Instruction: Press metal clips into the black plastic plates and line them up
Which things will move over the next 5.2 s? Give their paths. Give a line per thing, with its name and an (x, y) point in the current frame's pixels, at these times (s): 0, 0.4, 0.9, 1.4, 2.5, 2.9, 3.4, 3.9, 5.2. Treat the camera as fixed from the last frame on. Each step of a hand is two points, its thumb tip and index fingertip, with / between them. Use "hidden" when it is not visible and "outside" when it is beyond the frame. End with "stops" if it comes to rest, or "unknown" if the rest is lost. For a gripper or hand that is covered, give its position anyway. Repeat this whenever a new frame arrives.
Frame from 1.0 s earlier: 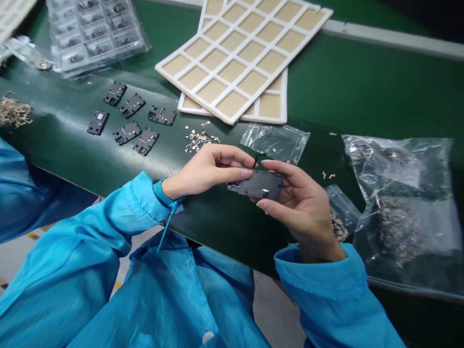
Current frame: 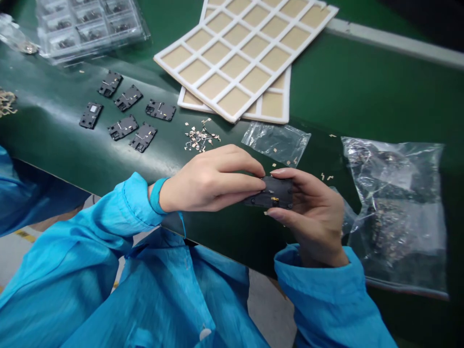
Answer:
black plastic plate: (268, 193) (267, 196) (271, 195) (271, 195) (267, 191) (273, 184) (275, 183) (278, 184) (274, 186)
left hand: (254, 193)/(263, 193) (257, 197)/(267, 199) (252, 208)/(257, 206) (259, 211)/(252, 213) (255, 211)/(251, 202) (256, 210)/(266, 193) (253, 203)/(264, 194) (256, 206)/(275, 182) (258, 204)/(261, 181)
right hand: (260, 209)/(270, 177) (259, 213)/(270, 179) (263, 215)/(266, 181) (264, 216)/(265, 184) (258, 211)/(264, 177) (270, 208)/(287, 172) (256, 195)/(258, 196) (258, 196)/(259, 195) (258, 193)/(257, 191)

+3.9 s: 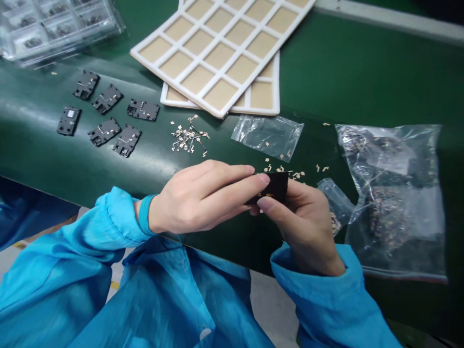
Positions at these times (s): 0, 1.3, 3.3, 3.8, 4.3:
black plastic plate: (264, 189) (260, 187) (42, 104) stops
left hand: (246, 209)/(264, 183) (249, 206)/(251, 181) (187, 185)/(192, 187) (195, 187)/(195, 185) (194, 182)/(195, 184)

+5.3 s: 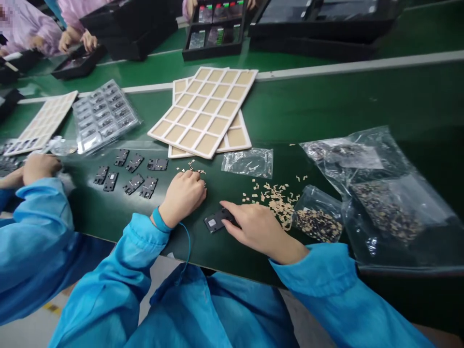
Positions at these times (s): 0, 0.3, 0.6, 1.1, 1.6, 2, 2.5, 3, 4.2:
small thin metal clip: hidden hidden hidden (232, 201) (234, 202) (241, 184) (253, 193) hidden (255, 190)
left hand: (206, 188)/(197, 192) (205, 186)/(198, 193) (208, 188)/(203, 193) (238, 216)/(235, 209) (232, 208)/(233, 204) (240, 189)/(240, 189) (254, 198)/(251, 193) (239, 185)/(250, 176) (251, 197)/(256, 194)
right hand: (225, 218)/(220, 203) (225, 219)/(220, 208) (226, 210)/(222, 202) (233, 204)/(223, 210) (237, 204)/(234, 211) (262, 190)/(254, 192) (254, 195)/(250, 203) (265, 188)/(257, 190) (257, 191)/(254, 189)

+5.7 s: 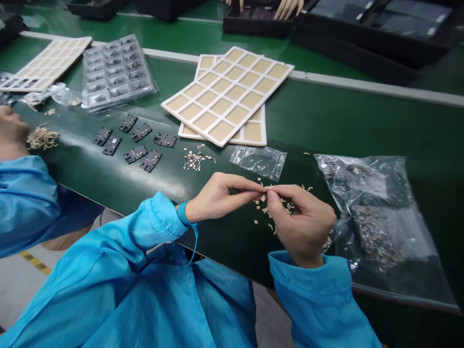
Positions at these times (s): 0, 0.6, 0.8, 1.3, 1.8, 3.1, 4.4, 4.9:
black plastic plate: (215, 210) (215, 210) (215, 210) (215, 210) (214, 209) (265, 192) (258, 195) (258, 194)
small thin metal clip: (266, 190) (262, 178) (250, 163) (239, 150) (229, 149) hidden hidden hidden
left hand: (261, 196)/(270, 194) (254, 181)/(262, 179) (244, 167)/(250, 163) (237, 153)/(241, 149) (234, 154)/(228, 145) (245, 189)/(253, 181) (248, 196)/(256, 190) (248, 196)/(255, 188)
right hand: (270, 190)/(262, 194) (287, 184)/(278, 188) (286, 187)/(281, 190) (288, 183)/(283, 188) (220, 213)/(217, 193) (265, 186)/(268, 175) (257, 190)/(255, 176) (253, 186)/(245, 183)

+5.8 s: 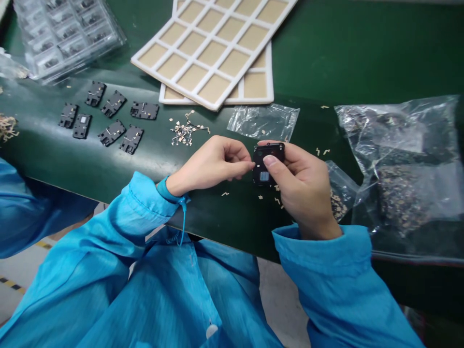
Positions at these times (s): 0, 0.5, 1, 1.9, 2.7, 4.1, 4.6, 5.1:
black plastic plate: (268, 165) (266, 165) (270, 166) (270, 178) (266, 163) (275, 173) stops
left hand: (253, 166)/(246, 172) (251, 166)/(244, 172) (257, 167)/(248, 175) (256, 168)/(267, 162) (257, 154)/(261, 150) (257, 186)/(263, 179) (258, 190)/(260, 184) (258, 190)/(261, 185)
right hand: (260, 156)/(254, 146) (257, 158)/(252, 147) (255, 164)/(254, 151) (264, 161)/(257, 141) (261, 178)/(273, 143) (266, 191)/(269, 153) (267, 193)/(268, 156) (269, 194)/(268, 157)

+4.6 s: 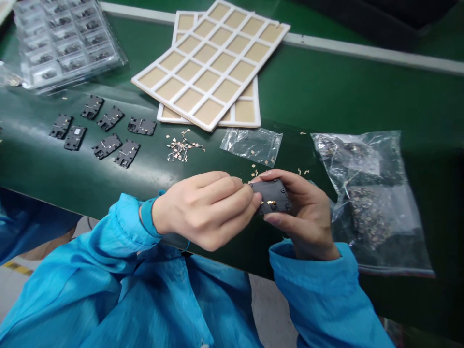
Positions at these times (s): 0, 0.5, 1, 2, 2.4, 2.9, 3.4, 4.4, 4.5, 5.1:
black plastic plate: (267, 197) (266, 198) (266, 197) (263, 188) (264, 188) (260, 185) (260, 188) (246, 192) (247, 193) (136, 168)
left hand: (251, 211)/(252, 205) (251, 212)/(253, 205) (252, 215)/(253, 206) (252, 211)/(263, 188) (254, 207)/(266, 187) (252, 206)/(267, 176) (252, 210)/(266, 181) (257, 197)/(247, 196) (254, 195)/(248, 196) (131, 162)/(136, 162)
right hand: (259, 215)/(258, 178) (261, 215)/(259, 179) (259, 216)/(258, 179) (257, 198)/(254, 182) (252, 194)/(248, 191) (249, 195)/(244, 184) (248, 195)/(243, 187) (253, 193)/(243, 207) (253, 194)/(245, 207) (251, 186)/(245, 179)

